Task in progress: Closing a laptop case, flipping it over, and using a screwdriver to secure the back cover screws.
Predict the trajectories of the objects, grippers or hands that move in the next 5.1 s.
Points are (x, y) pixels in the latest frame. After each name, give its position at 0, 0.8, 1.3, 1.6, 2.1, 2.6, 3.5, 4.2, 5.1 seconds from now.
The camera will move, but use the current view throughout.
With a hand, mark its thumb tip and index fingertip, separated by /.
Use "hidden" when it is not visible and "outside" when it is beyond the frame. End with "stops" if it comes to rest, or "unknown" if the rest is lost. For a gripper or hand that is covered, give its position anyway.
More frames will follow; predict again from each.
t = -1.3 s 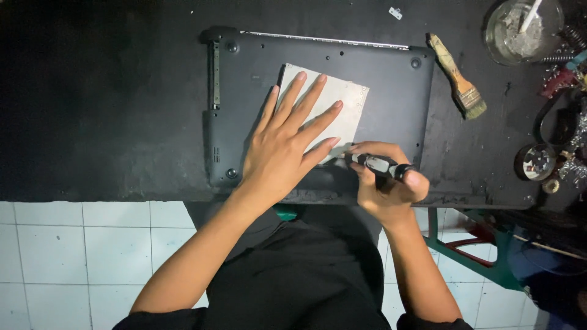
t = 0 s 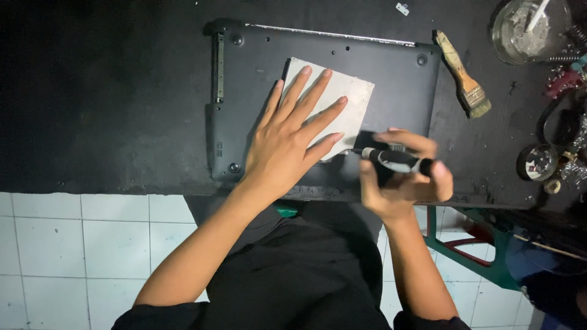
black and silver screwdriver: (394, 159) (395, 158) (395, 160) (405, 146) (433, 130) (428, 133) (433, 135) (460, 134) (443, 140)
laptop optical drive: (325, 110) (324, 109) (325, 110) (325, 108) (322, 114) (322, 114) (316, 115) (276, 126) (334, 204)
silver metal drive cover plate: (327, 108) (326, 108) (326, 109) (327, 107) (324, 113) (324, 113) (319, 114) (277, 125) (334, 204)
left hand: (341, 135)/(349, 97) (341, 135)/(348, 98) (341, 135)/(348, 97) (342, 134)/(349, 97) (355, 152)/(359, 128) (365, 105)/(367, 102) (345, 126)/(352, 67) (264, 129)/(248, 97) (315, 223)/(311, 204)
right hand: (367, 158)/(433, 165) (363, 150)/(428, 162) (366, 151)/(428, 167) (381, 143)/(455, 139) (404, 131)/(490, 117) (396, 137)/(495, 121) (401, 140)/(500, 126) (445, 149)/(491, 115) (366, 217)/(364, 191)

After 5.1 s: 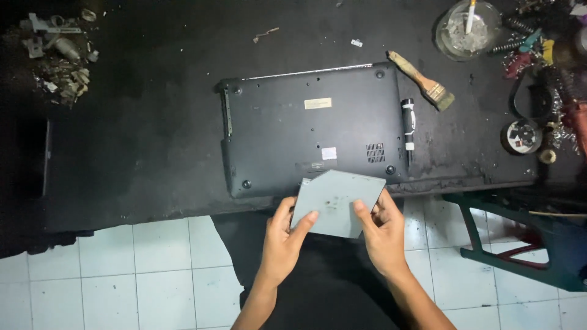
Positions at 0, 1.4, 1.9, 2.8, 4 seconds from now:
laptop optical drive: (337, 204) (313, 253) (317, 242) (311, 226) (309, 182)
silver metal drive cover plate: (337, 204) (319, 251) (332, 250) (441, 155) (455, 105)
left hand: (315, 214)/(312, 202) (310, 229)/(339, 218) (307, 224)/(344, 207) (259, 202)/(308, 185) (309, 204)/(290, 171)
right hand: (357, 203)/(355, 184) (304, 246)/(311, 213) (325, 252)/(336, 228) (458, 97)/(457, 106) (397, 201)/(398, 205)

